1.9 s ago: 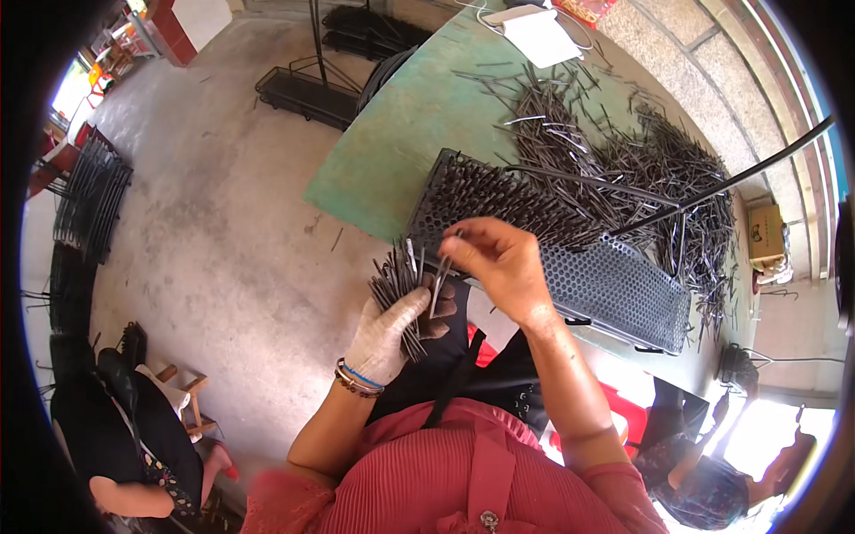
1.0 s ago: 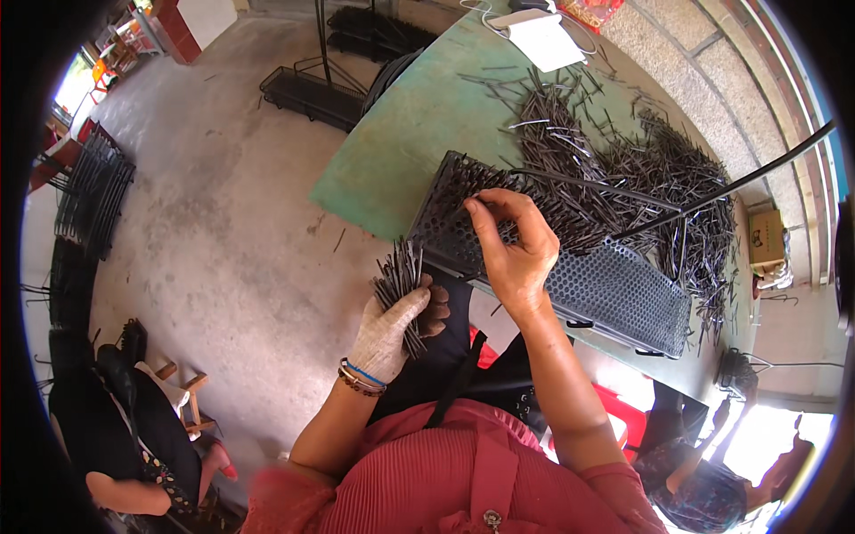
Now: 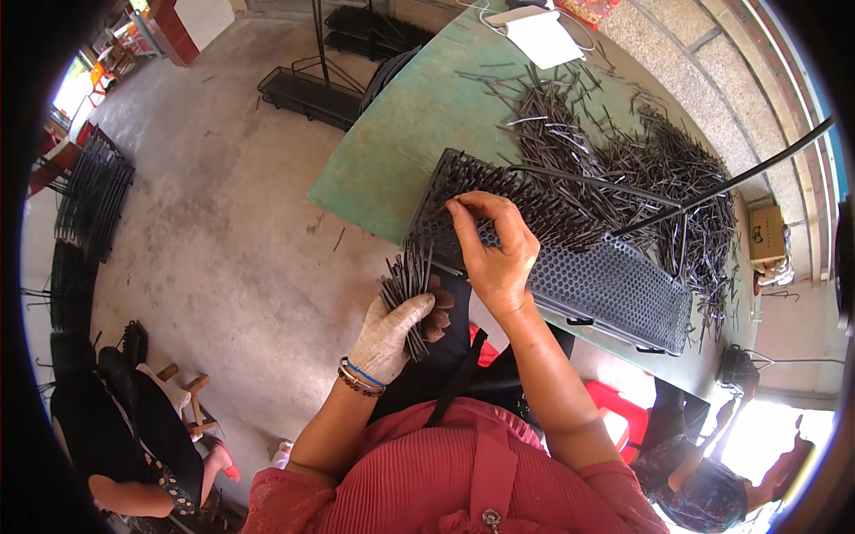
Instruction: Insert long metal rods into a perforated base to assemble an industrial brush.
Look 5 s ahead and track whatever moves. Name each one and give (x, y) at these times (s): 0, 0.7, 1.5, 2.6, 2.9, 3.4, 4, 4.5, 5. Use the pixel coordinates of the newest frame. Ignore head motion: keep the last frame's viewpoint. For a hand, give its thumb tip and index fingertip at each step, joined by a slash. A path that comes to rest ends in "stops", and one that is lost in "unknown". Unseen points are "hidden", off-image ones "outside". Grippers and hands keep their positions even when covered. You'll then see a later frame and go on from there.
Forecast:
bundle of thin dark metal rods: (409, 287) (414, 290) (429, 286) (420, 285) (418, 285) (419, 290) (423, 290) (421, 292) (412, 295)
left hand: (427, 298)/(433, 283) (430, 298)/(440, 286) (447, 292)/(458, 282) (434, 292)/(442, 287) (435, 290)/(444, 285) (437, 299)/(443, 289) (441, 300)/(448, 287) (440, 303)/(450, 290) (435, 299)/(443, 286)
right hand: (452, 211)/(464, 200) (451, 207)/(456, 193) (485, 192)/(492, 173) (474, 210)/(480, 200) (463, 235)/(476, 217) (488, 208)/(493, 194) (463, 220)/(466, 201) (464, 223)/(470, 201) (458, 231)/(455, 229)

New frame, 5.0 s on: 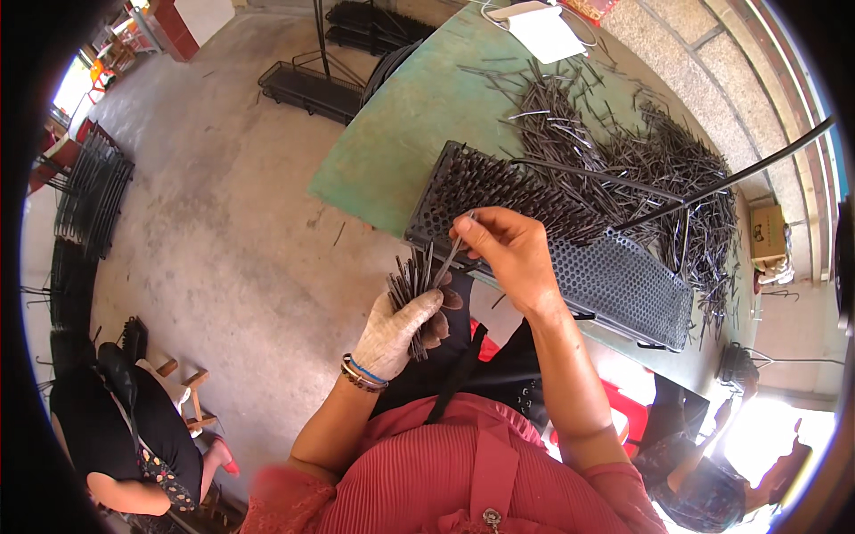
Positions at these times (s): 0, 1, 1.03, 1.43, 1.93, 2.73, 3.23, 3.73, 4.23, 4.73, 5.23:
few thin dark metal rods: hidden hidden hidden hidden hidden (457, 267) (466, 212) (463, 206) (465, 208) (461, 208) hidden
left hand: (436, 292)/(443, 280) (426, 292)/(433, 278) (426, 292)/(433, 279) (430, 297)/(440, 284) (431, 296)/(443, 286) (434, 285)/(445, 287) (427, 286)/(439, 285) (425, 289)/(436, 292) (430, 292)/(442, 299) stops
right hand: (459, 224)/(457, 221) (436, 208)/(437, 186) (437, 208)/(439, 186) (432, 206)/(428, 188) (441, 214)/(446, 191) (471, 240)/(468, 232) (486, 192)/(488, 180) (476, 193)/(479, 180) (481, 193)/(484, 180) (478, 192)/(487, 182) (461, 208)/(468, 199)

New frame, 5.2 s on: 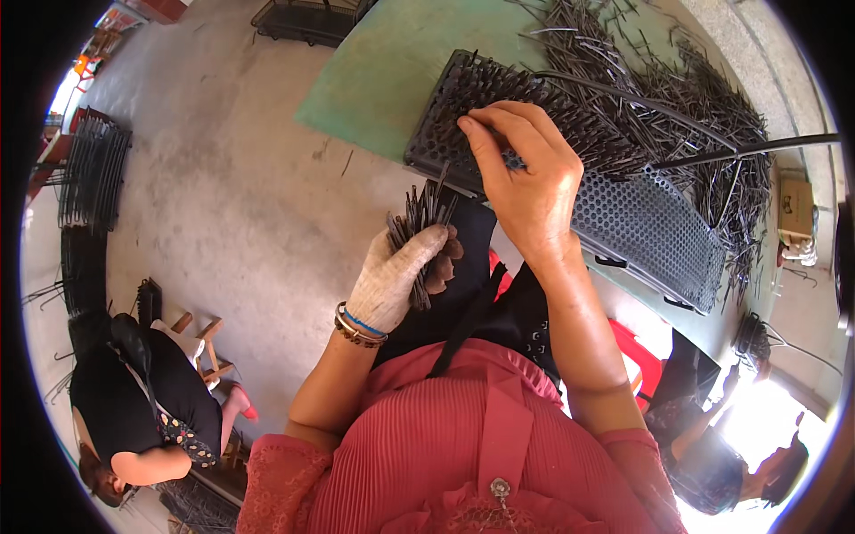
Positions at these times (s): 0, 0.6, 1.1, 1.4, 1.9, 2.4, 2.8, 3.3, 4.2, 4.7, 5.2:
bundle of thin dark metal rods: (422, 227) (425, 232) (428, 235) (429, 240) (406, 230) (406, 227) (405, 225) (417, 223) (426, 237) (469, 233) (453, 226)
left hand: (438, 226)/(448, 233) (444, 235)/(457, 241) (443, 238)/(457, 236) (452, 248)/(464, 241) (429, 235)/(441, 222) (423, 230)/(442, 220) (428, 230)/(446, 222) (441, 229)/(455, 221) (449, 246)/(463, 235) (492, 247)/(503, 234) (472, 231)/(485, 218)
right hand: (470, 127)/(479, 115) (461, 119)/(465, 109) (456, 178)/(463, 156) (452, 184)/(448, 174) (458, 107)/(468, 73) (442, 135)/(446, 112) (428, 182)/(439, 163) (497, 106)/(497, 91) (472, 143)/(478, 125) (532, 177)/(518, 167) (526, 122)/(529, 98)

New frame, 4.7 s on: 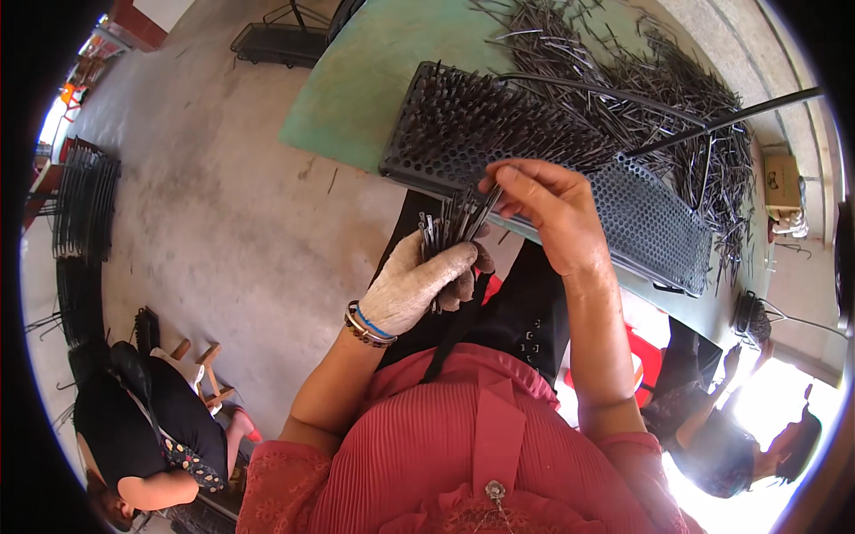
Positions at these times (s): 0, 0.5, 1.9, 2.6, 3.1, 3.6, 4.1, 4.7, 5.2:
bundle of thin dark metal rods: (448, 235) (433, 230) (408, 231) (434, 233) (426, 224) (434, 226) (433, 230) (432, 229) (440, 232)
left hand: (470, 246)/(482, 234) (450, 233)/(463, 220) (426, 220)/(446, 215) (456, 230)/(462, 228) (445, 218)/(458, 219) (453, 229)/(461, 221) (454, 237)/(460, 228) (452, 234)/(461, 224) (459, 239)/(468, 229)
right hand: (502, 175)/(488, 167) (491, 123)/(493, 100) (473, 154)/(474, 139) (506, 181)/(500, 161) (534, 137)/(528, 125) (492, 139)/(496, 123) (487, 151)/(492, 137) (489, 136)/(493, 116) (495, 149)/(505, 123)

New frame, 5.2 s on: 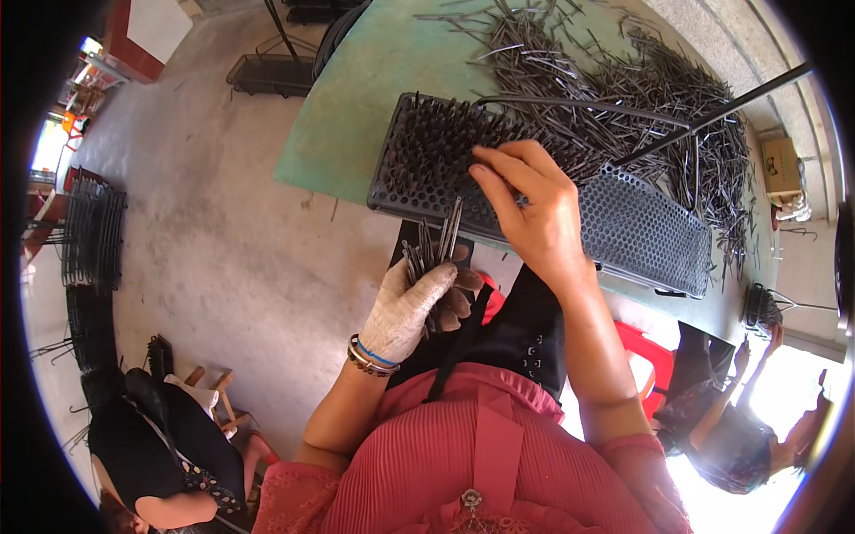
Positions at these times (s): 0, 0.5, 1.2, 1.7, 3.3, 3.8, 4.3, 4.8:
few thin dark metal rods: hidden (500, 186) (504, 160) (501, 169) hidden hidden hidden hidden
left hand: (448, 266)/(459, 254) (464, 252)/(477, 249) (458, 260)/(471, 253) stops
right hand: (475, 177)/(483, 150) (522, 163)/(518, 149) (518, 155)/(515, 135) (513, 164)/(510, 144) (509, 164)/(502, 144) (505, 181)/(500, 156) (483, 178)/(479, 154) (473, 214)/(477, 191)

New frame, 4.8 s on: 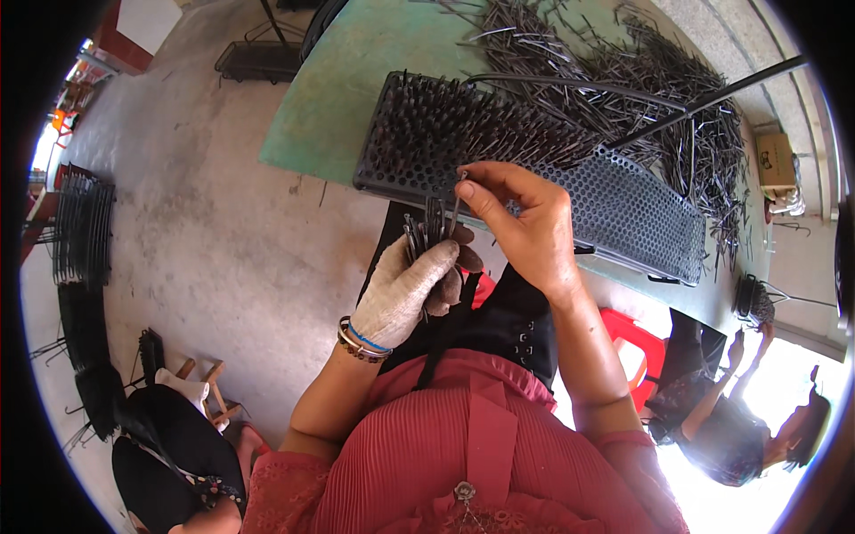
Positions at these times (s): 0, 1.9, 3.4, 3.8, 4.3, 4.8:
bundle of thin dark metal rods: (430, 238) (401, 233) (410, 235) (411, 236) (418, 237) (421, 234)
left hand: (448, 242)/(461, 238) (423, 238)/(438, 232) (430, 246)/(444, 236) (433, 247)/(449, 238) (437, 246)/(450, 236) (439, 246)/(457, 240)
right hand: (463, 192)/(467, 168) (488, 127)/(495, 120) (461, 153)/(473, 145) (465, 153)/(476, 142) (463, 152)/(470, 138) (484, 149)/(493, 122)

